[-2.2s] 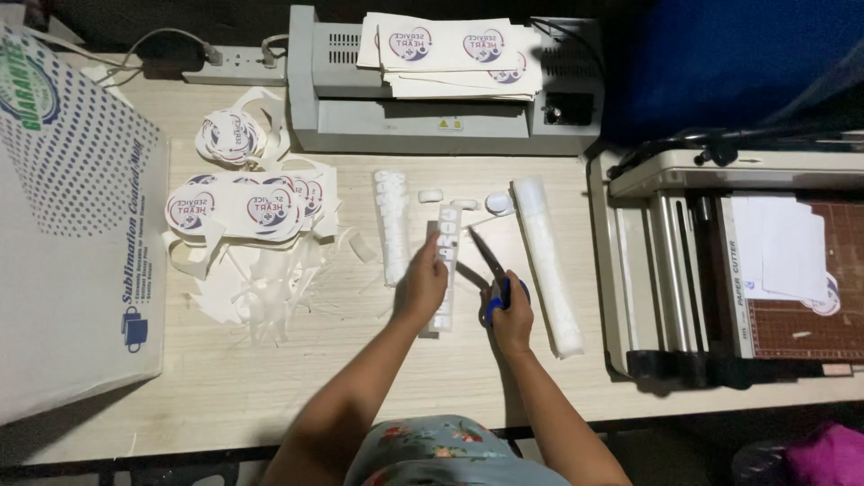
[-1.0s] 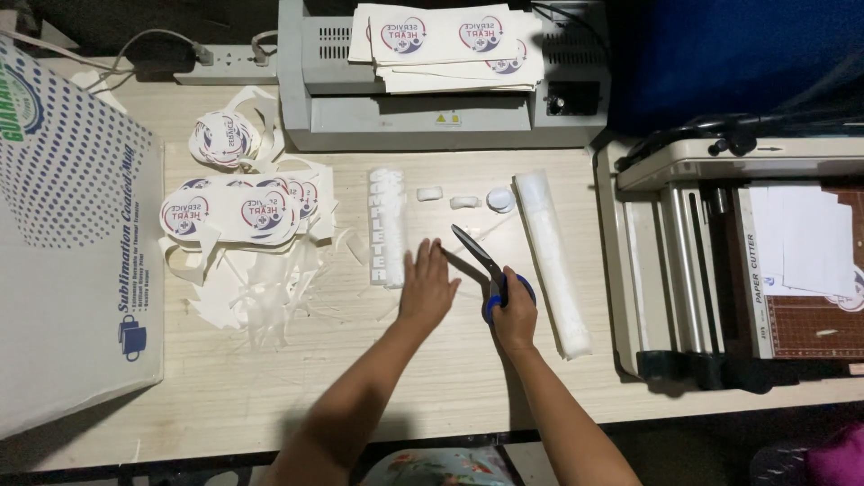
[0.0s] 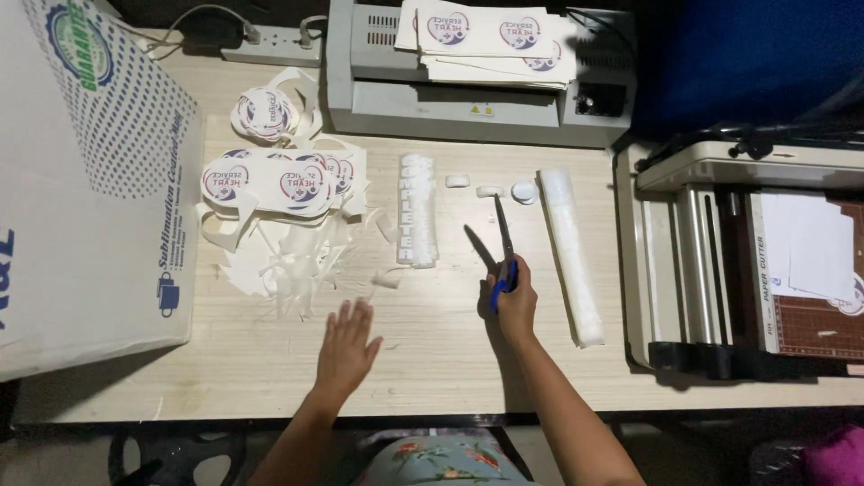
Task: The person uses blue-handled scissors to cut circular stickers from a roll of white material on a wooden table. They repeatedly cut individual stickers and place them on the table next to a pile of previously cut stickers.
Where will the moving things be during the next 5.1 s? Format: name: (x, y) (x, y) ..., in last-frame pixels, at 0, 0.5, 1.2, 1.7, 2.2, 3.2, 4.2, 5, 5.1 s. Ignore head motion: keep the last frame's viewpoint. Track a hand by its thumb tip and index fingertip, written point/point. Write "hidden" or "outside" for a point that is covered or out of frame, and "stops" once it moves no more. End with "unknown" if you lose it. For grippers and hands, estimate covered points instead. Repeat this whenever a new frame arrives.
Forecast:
blue-handled scissors: (508, 257) (491, 260) (484, 257) (442, 226) (507, 242) (580, 244) (526, 262) (513, 231) (504, 233)
long translucent lettered strip: (571, 257) (571, 257) (571, 257) (571, 257) (571, 257) (571, 257) (484, 309) (392, 281) (366, 278)
pile of translucent offcuts: (311, 263) (311, 263) (303, 276) stops
left hand: (381, 338)/(366, 303) (378, 309)/(366, 282) (356, 288)/(347, 265) (359, 294)/(349, 272) (411, 283)/(405, 275) (478, 332)/(480, 307) (459, 278)/(457, 248) (436, 271)/(447, 272) (437, 262)/(438, 259)
right hand: (489, 276)/(514, 256) (491, 279)/(503, 253) (488, 281)/(496, 249) (451, 250)/(451, 217) (511, 270)/(516, 236) (579, 269)/(593, 242) (494, 287)/(512, 251) (477, 255)/(499, 221) (466, 257)/(488, 222)

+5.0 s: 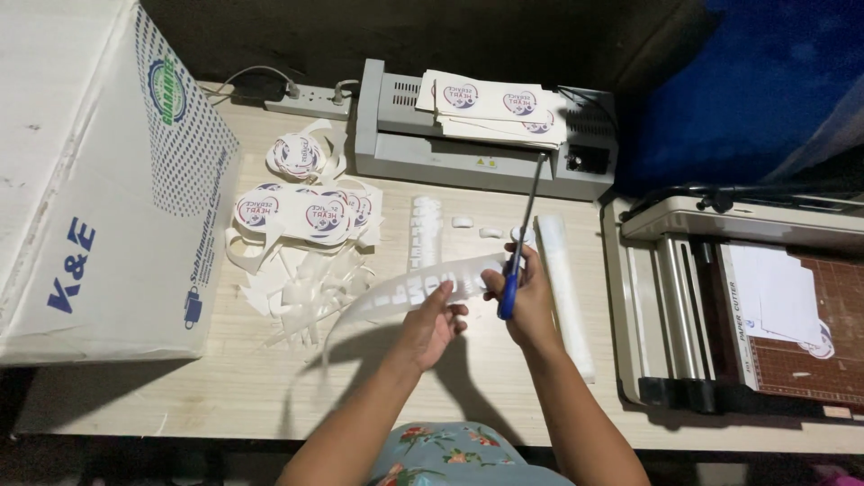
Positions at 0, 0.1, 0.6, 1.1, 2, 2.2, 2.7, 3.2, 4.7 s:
blue-handled scissors: (517, 254) (509, 256) (460, 331) (460, 317) (467, 315) (464, 315) (465, 343) (526, 267) (490, 321)
long translucent lettered strip: (412, 290) (389, 286) (331, 261) (337, 266) (346, 267) (345, 267) (341, 259) (430, 279) (390, 309)
round white sticker piece: hidden hidden hidden hidden hidden hidden hidden (487, 276) (461, 256)
left hand: (448, 287)/(456, 291) (449, 279)/(449, 279) (426, 243)/(425, 235) (437, 248)/(436, 238) (452, 258)/(452, 253) (449, 257)/(449, 253) (415, 240)/(414, 235) (467, 278)/(465, 276) (461, 255)/(458, 262)
right hand: (486, 272)/(504, 247) (477, 274)/(495, 248) (461, 383)/(444, 314) (461, 363)/(440, 317) (453, 349)/(450, 319) (447, 353)/(448, 321) (486, 382)/(447, 352) (495, 283)/(508, 262) (495, 382)/(466, 316)

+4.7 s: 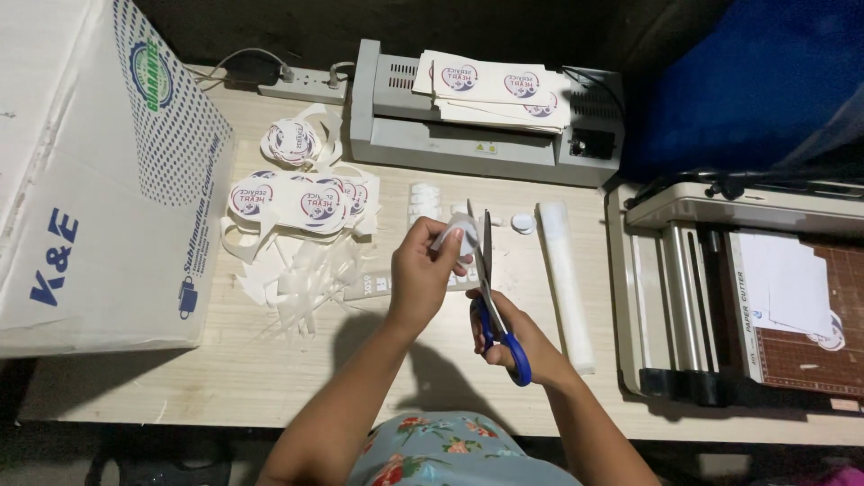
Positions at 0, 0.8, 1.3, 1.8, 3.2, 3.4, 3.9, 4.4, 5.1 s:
blue-handled scissors: (489, 300) (490, 299) (492, 299) (497, 299) (514, 306) (511, 304) (520, 305) (516, 305) (517, 311)
round white sticker piece: (459, 235) (467, 242) (470, 242) (472, 242) (486, 256) (487, 259) (490, 262) (491, 266) (475, 273)
left hand: (459, 234)/(456, 242) (476, 242)/(477, 245) (479, 244)/(479, 253) (477, 246)/(481, 251) (491, 265)/(495, 269) (495, 266)/(497, 271) (495, 270)/(498, 273) (500, 272)/(490, 284) (483, 281)/(477, 286)
right hand: (493, 358)/(465, 297) (490, 360)/(464, 297) (486, 357)/(467, 287) (483, 358)/(475, 290) (525, 380)/(489, 300) (516, 377)/(485, 300) (529, 380)/(499, 303) (542, 375)/(490, 308) (527, 380)/(501, 313)

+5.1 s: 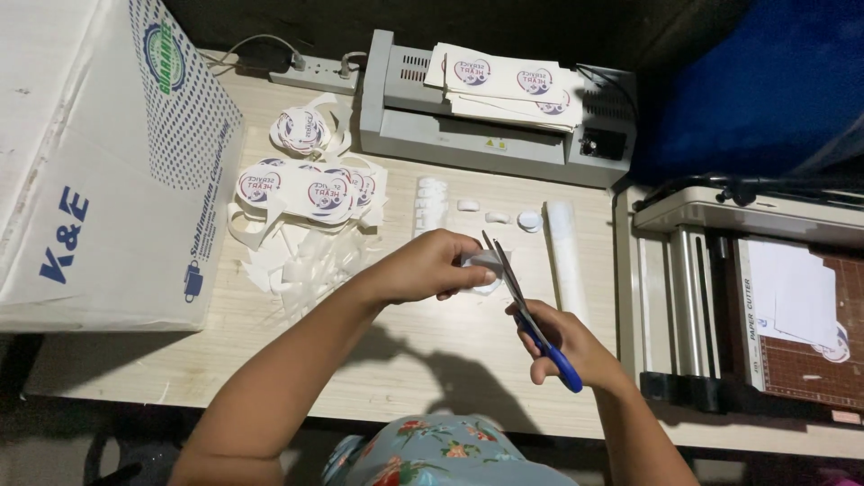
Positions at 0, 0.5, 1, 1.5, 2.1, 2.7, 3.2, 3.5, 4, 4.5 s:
blue-handled scissors: (524, 311) (517, 312) (526, 324) (500, 314) (504, 322) (505, 322) (516, 322) (519, 321) (512, 322) (520, 326)
round white sticker piece: (485, 270) (490, 272) (489, 282) (476, 260) (482, 265) (485, 267) (490, 274) (491, 275) (492, 280) (492, 286)
left hand: (492, 279)/(485, 284) (497, 281)/(493, 287) (497, 292)/(488, 296) (497, 278)/(493, 272) (490, 273)/(495, 283) (495, 273)/(499, 282) (500, 281)/(496, 296) (499, 282)/(487, 300) (502, 286)/(494, 305) (500, 292)/(504, 302)
right hand: (532, 380)/(506, 311) (537, 379)/(495, 318) (525, 395)/(508, 325) (481, 368)/(484, 314) (514, 395)/(480, 312) (509, 386)/(479, 317) (517, 394)/(492, 320) (517, 391)/(498, 320) (520, 396)/(487, 320) (523, 400)/(499, 324)

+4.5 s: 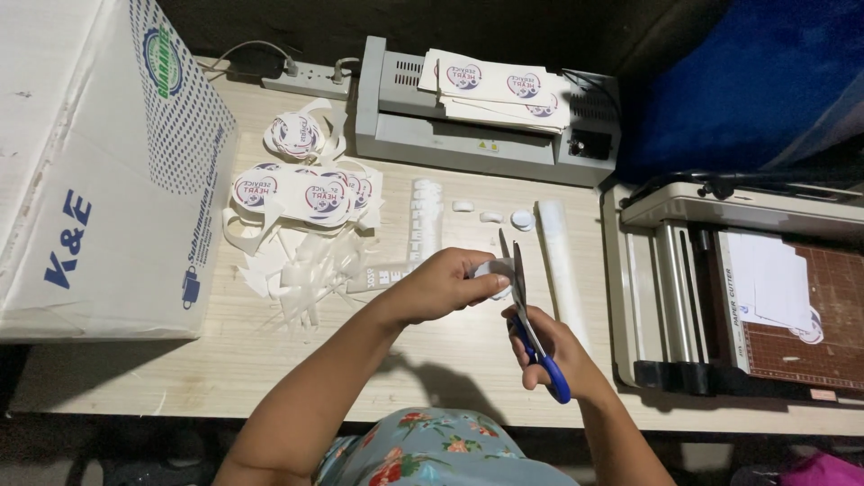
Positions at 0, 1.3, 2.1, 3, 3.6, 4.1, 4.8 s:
blue-handled scissors: (522, 316) (512, 299) (513, 284) (510, 280) (516, 279) (524, 281) (532, 283)
round white sticker piece: (495, 277) (497, 258) (491, 237) (496, 239) (497, 239) (501, 243) (502, 246)
left hand: (503, 282)/(507, 292) (503, 257)/(508, 269) (497, 238)/(497, 255) (502, 239)/(507, 251) (505, 242)/(502, 261) (507, 245)/(509, 259) (507, 250)/(509, 263)
right hand: (530, 385)/(501, 316) (525, 372)/(484, 293) (516, 352)/(489, 280) (524, 341)/(477, 276) (523, 348)/(487, 277) (530, 354)/(495, 280) (536, 352)/(507, 285)

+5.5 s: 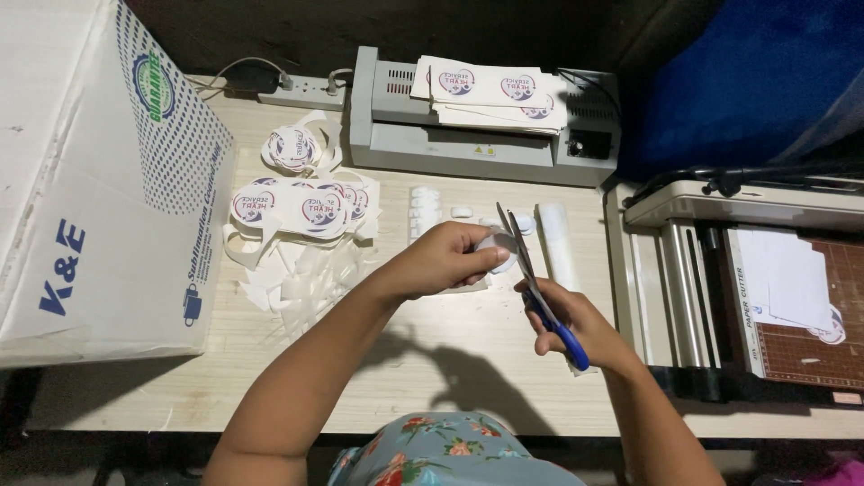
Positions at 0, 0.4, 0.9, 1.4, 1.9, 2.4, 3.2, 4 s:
blue-handled scissors: (535, 289) (522, 294) (560, 224) (513, 286) (504, 315) (508, 290) (516, 294) (523, 295)
round white sticker piece: (497, 252) (484, 240) (494, 257) (463, 216) (455, 206) (485, 235) (490, 244) (496, 250)
left hand: (505, 255)/(502, 270) (493, 245)/(490, 261) (499, 262)/(494, 258) (459, 213)/(464, 224) (454, 206)/(456, 213) (487, 234)/(484, 248) (490, 243)/(491, 253) (497, 248)/(488, 263)
right hand: (534, 350)/(515, 291) (547, 346)/(497, 298) (511, 268)/(527, 221) (509, 346)/(484, 287) (517, 370)/(481, 325) (513, 349)/(482, 294) (509, 361)/(495, 290) (526, 364)/(502, 297)

